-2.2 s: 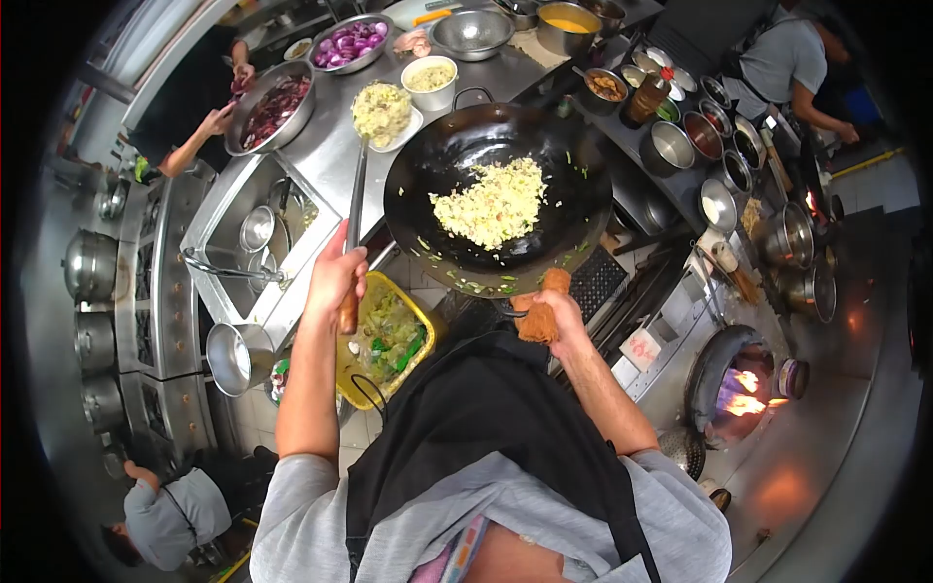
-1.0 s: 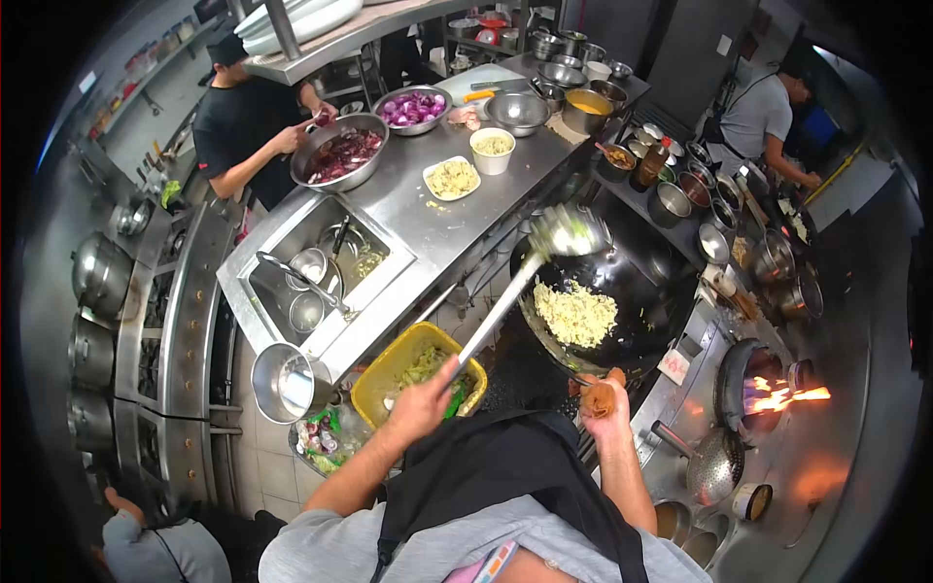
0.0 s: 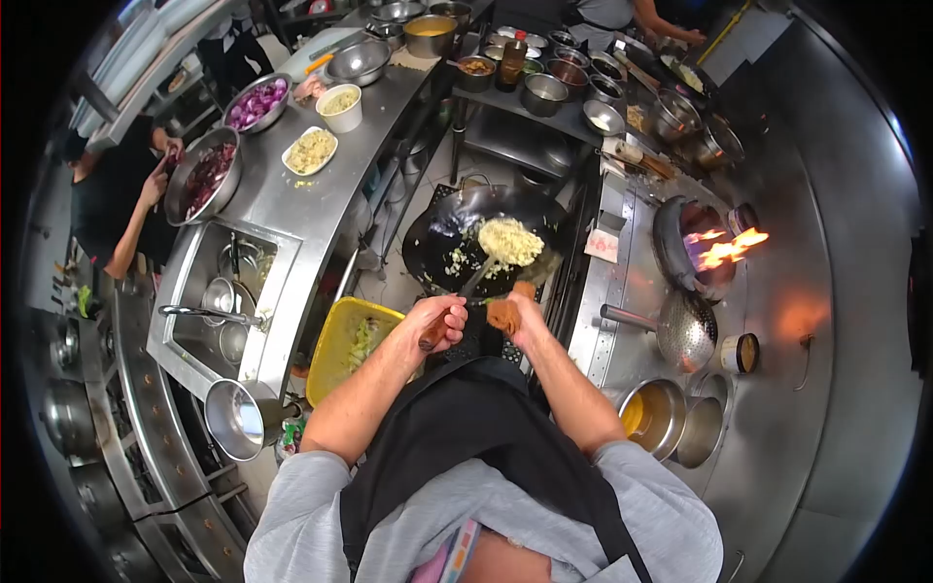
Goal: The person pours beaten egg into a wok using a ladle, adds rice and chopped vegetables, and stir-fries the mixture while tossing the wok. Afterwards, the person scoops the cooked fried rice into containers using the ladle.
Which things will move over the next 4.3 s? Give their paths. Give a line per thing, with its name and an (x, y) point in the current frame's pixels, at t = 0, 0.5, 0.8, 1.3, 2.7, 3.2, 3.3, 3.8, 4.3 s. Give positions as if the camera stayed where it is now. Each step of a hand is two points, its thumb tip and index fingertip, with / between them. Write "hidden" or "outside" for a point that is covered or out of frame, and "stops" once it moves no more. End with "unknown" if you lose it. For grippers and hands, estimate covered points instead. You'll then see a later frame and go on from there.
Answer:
black wok: (485, 242) (463, 181) (436, 119) (437, 93) (476, 121) stops
long metal ladle with wooden handle: (480, 274) (408, 200) (354, 110) (391, 110) (334, 121) (333, 121) (334, 122) (331, 117) (316, 110)
orange cloth: (506, 312) (511, 275) (498, 200) (505, 157) (535, 184) (532, 184) stops
left hand: (462, 300)/(461, 296) (380, 262)/(386, 246) (334, 166)/(340, 152) (383, 157)/(387, 144) (352, 166)/(330, 151) (347, 173)/(329, 147) (347, 175)/(331, 148) (351, 165)/(329, 150) (337, 146)/(317, 142)
right hand: (508, 294)/(504, 294) (505, 257)/(493, 261) (490, 182)/(480, 188) (495, 142)/(486, 148) (526, 171)/(520, 175) (525, 169)/(520, 174) (525, 165)/(519, 170) (521, 167)/(516, 172) (519, 171)/(511, 176)

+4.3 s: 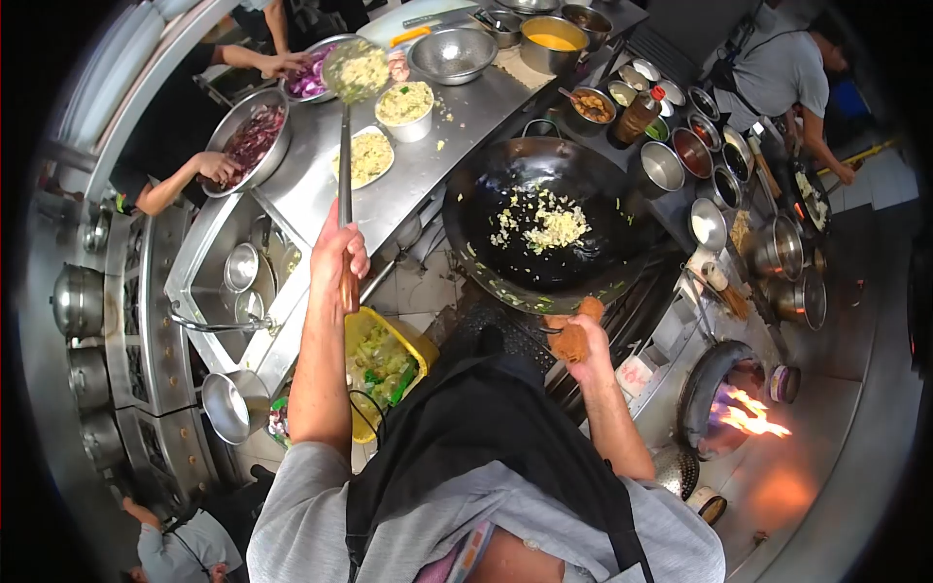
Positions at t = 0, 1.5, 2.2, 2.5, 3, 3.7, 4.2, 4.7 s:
black wok: (550, 224) (509, 366) (531, 277) (548, 264) (537, 285) (523, 318) (521, 314) (518, 337)
long metal ladle with wooden handle: (345, 160) (456, 395) (338, 180) (343, 165) (320, 229) (318, 232) (282, 230) (413, 367)
orange cloth: (571, 338) (504, 443) (541, 386) (561, 374) (553, 388) (528, 420) (525, 419) (518, 438)
left hand: (358, 232)/(343, 200) (421, 431)/(437, 410) (322, 232)/(325, 217) (335, 223)/(338, 201) (332, 289)/(319, 261) (330, 298)/(316, 266) (294, 291)/(292, 262) (359, 429)/(365, 404)
right hand: (573, 319)/(562, 315) (508, 431)/(500, 426) (542, 369)/(534, 364) (563, 356)/(554, 353) (555, 369)/(542, 367) (531, 404)/(522, 399) (526, 402)/(519, 397) (523, 421)/(512, 414)

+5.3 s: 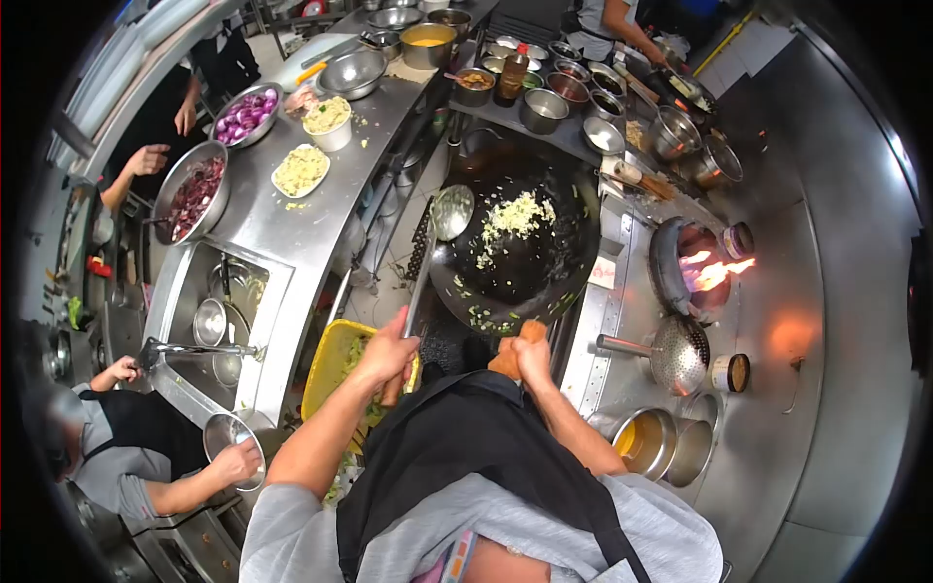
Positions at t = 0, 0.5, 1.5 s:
black wok: (515, 233) (532, 259) (704, 255)
long metal ladle with wooden handle: (423, 277) (402, 245) (474, 92)
orange cloth: (510, 357) (562, 353) (682, 305)
left hand: (422, 340)/(411, 305) (390, 307)/(389, 277) (471, 169)/(457, 151)
right hand: (517, 338)/(515, 331) (563, 335)/(555, 332) (696, 294)/(684, 286)

